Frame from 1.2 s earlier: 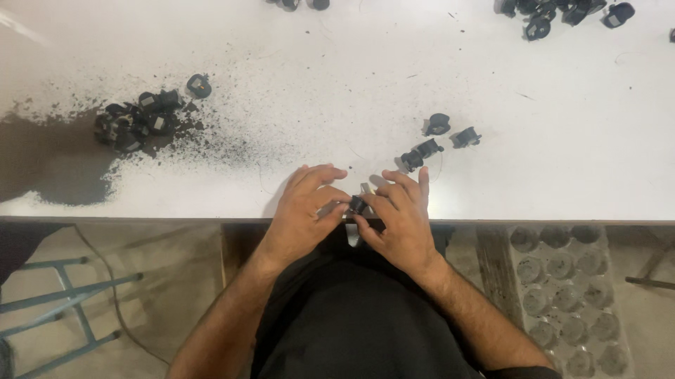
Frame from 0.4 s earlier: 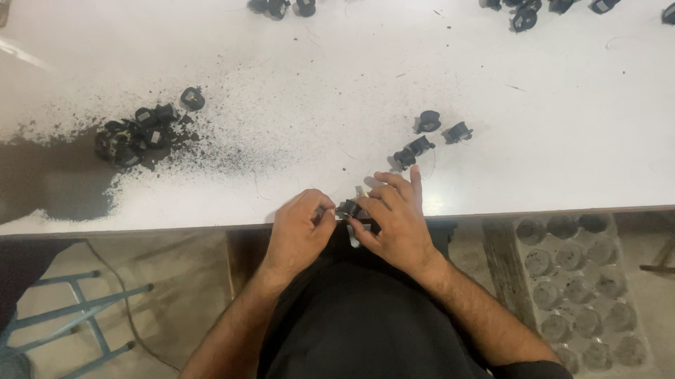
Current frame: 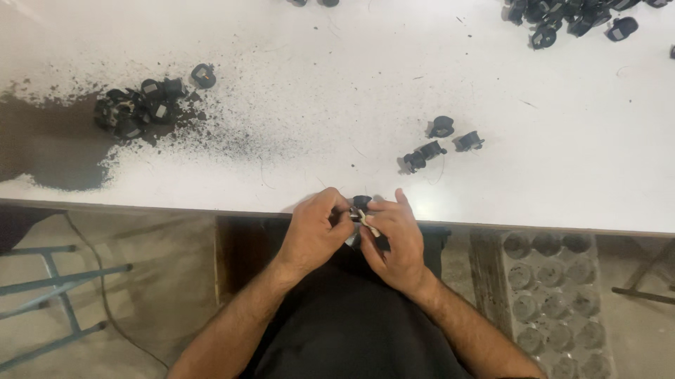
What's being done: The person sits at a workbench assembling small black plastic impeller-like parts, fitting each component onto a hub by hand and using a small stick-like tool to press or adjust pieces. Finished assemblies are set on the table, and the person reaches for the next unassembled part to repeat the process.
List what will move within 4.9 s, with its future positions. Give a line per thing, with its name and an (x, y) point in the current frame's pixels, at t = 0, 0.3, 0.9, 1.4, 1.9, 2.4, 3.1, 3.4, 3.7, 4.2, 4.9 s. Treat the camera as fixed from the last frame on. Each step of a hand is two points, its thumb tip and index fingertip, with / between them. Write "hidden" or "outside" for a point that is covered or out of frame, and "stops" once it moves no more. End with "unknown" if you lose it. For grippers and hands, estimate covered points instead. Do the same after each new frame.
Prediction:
black plastic bobbin part: (361, 205) (359, 205) (400, 150) stops
black plastic bobbin part: (202, 76) (202, 76) (199, 74) (325, 167) (345, 193) (349, 194) (351, 194) (350, 196) (348, 195) (346, 194) (345, 189)
small stick-like tool: (368, 223) (370, 223) (415, 192) (389, 179) (362, 173) (373, 181) (360, 216) (360, 216) (360, 218) (355, 213) (367, 191)
left hand: (346, 215)/(342, 211) (346, 214)/(342, 214) (225, 111)/(214, 67) (338, 180)/(330, 163) (333, 209)/(343, 179) (335, 207)/(336, 197) (341, 207)/(340, 203) (343, 206)/(342, 202) (337, 208)/(335, 202) (336, 207)/(337, 200) (330, 202)/(328, 193)
right hand: (365, 227)/(368, 218) (365, 226)/(368, 217) (408, 201)/(410, 198) (394, 188)/(401, 176) (345, 212)/(360, 178) (356, 210)/(366, 192) (355, 215)/(359, 208) (354, 217)/(357, 210) (356, 218)/(359, 215) (355, 220)/(355, 216) (377, 206)/(366, 200)

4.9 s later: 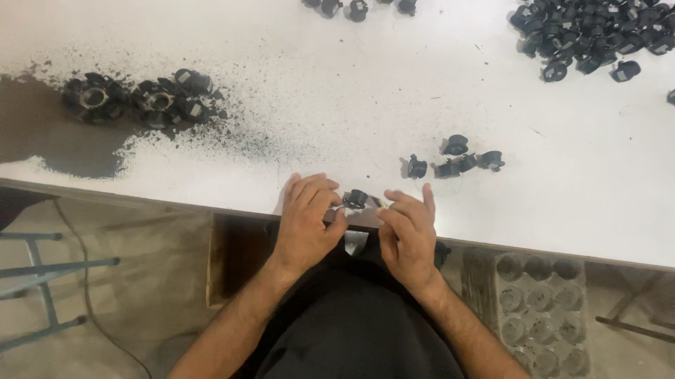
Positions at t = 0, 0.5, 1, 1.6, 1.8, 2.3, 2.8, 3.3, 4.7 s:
black plastic bobbin part: (356, 199) (358, 202) (357, 212) (362, 211) (362, 210) (444, 139) stops
black plastic bobbin part: (193, 109) (193, 109) (193, 109) (193, 109) (193, 109) (200, 112) (322, 194) (364, 214) (376, 214)
small stick-like tool: (380, 203) (372, 187) (369, 190) (369, 233) (371, 232) (446, 191) (393, 200) (374, 194) (378, 235)
left hand: (341, 210)/(339, 202) (343, 205)/(341, 199) (346, 209)/(345, 202) (349, 218)/(343, 215) (349, 219)/(344, 217) (224, 136)/(202, 108) (321, 203)/(324, 184) (330, 225)/(351, 203) (359, 225)/(359, 219)
right hand: (387, 218)/(379, 211) (359, 216)/(368, 196) (360, 227)/(366, 205) (363, 234)/(370, 225) (366, 233)/(370, 224) (440, 196)/(449, 186) (397, 220)/(389, 209) (362, 227)/(369, 204) (373, 238)/(379, 230)

